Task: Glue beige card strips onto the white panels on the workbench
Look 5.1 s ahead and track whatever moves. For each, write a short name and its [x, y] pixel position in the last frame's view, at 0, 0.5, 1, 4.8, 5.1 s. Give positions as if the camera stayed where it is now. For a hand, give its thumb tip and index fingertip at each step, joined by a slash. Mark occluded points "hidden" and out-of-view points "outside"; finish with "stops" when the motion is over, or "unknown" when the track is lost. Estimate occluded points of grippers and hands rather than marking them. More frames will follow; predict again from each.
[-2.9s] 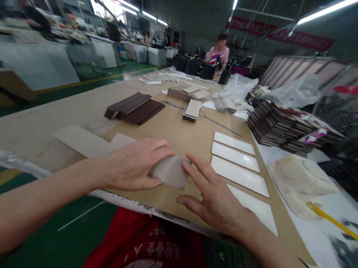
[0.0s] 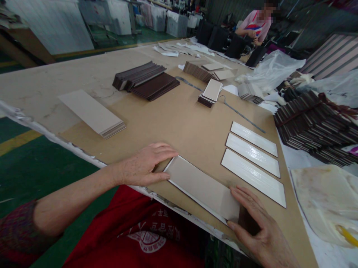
beige card strip: [202, 191] [195, 185] [195, 184] [213, 89] [213, 89]
white panel: [201, 194] [195, 187] [195, 186] [213, 91] [213, 91]
beige card strip: hidden hidden hidden [98, 115] [107, 108]
left hand: [171, 177]/[181, 156] [169, 175]/[178, 163] [169, 174]/[178, 162] [93, 123]/[115, 111] [112, 122]/[126, 101]
right hand: [232, 217]/[233, 191] [229, 223]/[230, 195] [230, 225]/[228, 195] unknown

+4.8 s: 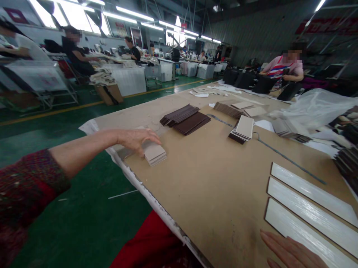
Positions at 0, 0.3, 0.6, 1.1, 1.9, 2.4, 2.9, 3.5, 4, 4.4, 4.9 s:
beige card strip: [150, 147] [161, 146] [198, 200] outside outside [250, 233] [232, 228] [230, 226] [224, 221] [222, 219] [220, 217]
white panel: [310, 240] [310, 240] [310, 240] [310, 240] [283, 252] [225, 235] [230, 231] [228, 230] [222, 224] [221, 221] [219, 219]
left hand: [146, 153]/[161, 145] [162, 157]/[173, 140] [220, 252]/[237, 232] [276, 224]/[275, 197] [240, 223]/[254, 200] [195, 208]/[206, 179] [196, 207]/[206, 180] [196, 204]/[207, 183] [195, 199]/[203, 190] [195, 200]/[203, 190] [195, 202]/[205, 193]

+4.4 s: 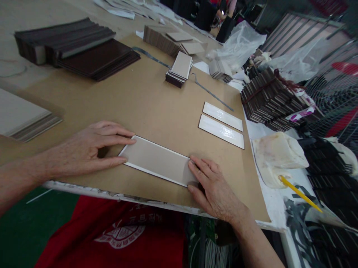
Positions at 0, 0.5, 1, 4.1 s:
beige card strip: [159, 160] [157, 160] [163, 162] [176, 43]
white panel: [158, 162] [157, 162] [163, 164] [177, 50]
left hand: [126, 156]/[136, 143] [125, 158]/[139, 145] [130, 175]/[142, 155] unknown
right hand: [192, 186]/[188, 164] [192, 185]/[187, 165] [190, 199]/[189, 173] [171, 55]/[176, 50]

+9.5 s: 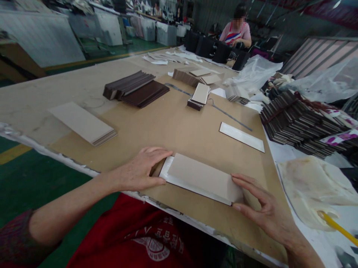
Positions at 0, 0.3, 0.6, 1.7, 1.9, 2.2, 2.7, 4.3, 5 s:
beige card strip: [204, 177] [198, 178] [196, 178] [194, 177] [194, 177] [195, 177] [192, 176] [212, 76] [202, 88]
white panel: [196, 186] [197, 182] [196, 182] [193, 180] [190, 180] [189, 179] [187, 178] [212, 79] [202, 90]
left hand: [166, 180]/[173, 154] [167, 181]/[173, 153] [166, 180]/[172, 153] [165, 178]/[172, 160] [165, 178]/[171, 160] [165, 176]/[171, 160] [164, 177]/[170, 165] unknown
right hand: [236, 200]/[232, 180] [228, 197]/[224, 178] [226, 198]/[222, 179] [222, 199]/[219, 178] [221, 202]/[218, 178] [223, 201]/[218, 179] [220, 203]/[216, 181] [228, 95]/[226, 94] [198, 101]/[200, 95]

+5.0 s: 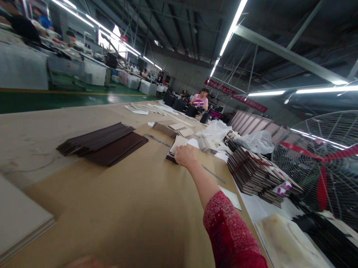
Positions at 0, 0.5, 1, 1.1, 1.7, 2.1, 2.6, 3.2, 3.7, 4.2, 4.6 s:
beige card strip: [20, 217] [20, 217] [20, 217] [20, 217] [9, 208] [10, 206] [10, 206] [88, 249] [191, 205] [164, 255] [163, 257]
white panel: [230, 197] [222, 195] [189, 219] [169, 237] outside outside [161, 267] outside outside outside outside
right hand: [176, 155]/[178, 149] [219, 192]/[218, 184] [197, 229]/[195, 203] [180, 246]/[179, 216] [174, 262]/[172, 236] [176, 258]/[173, 235] [177, 255]/[175, 233] outside/[152, 263] [214, 258]/[213, 226] outside/[193, 252] outside/[190, 252]

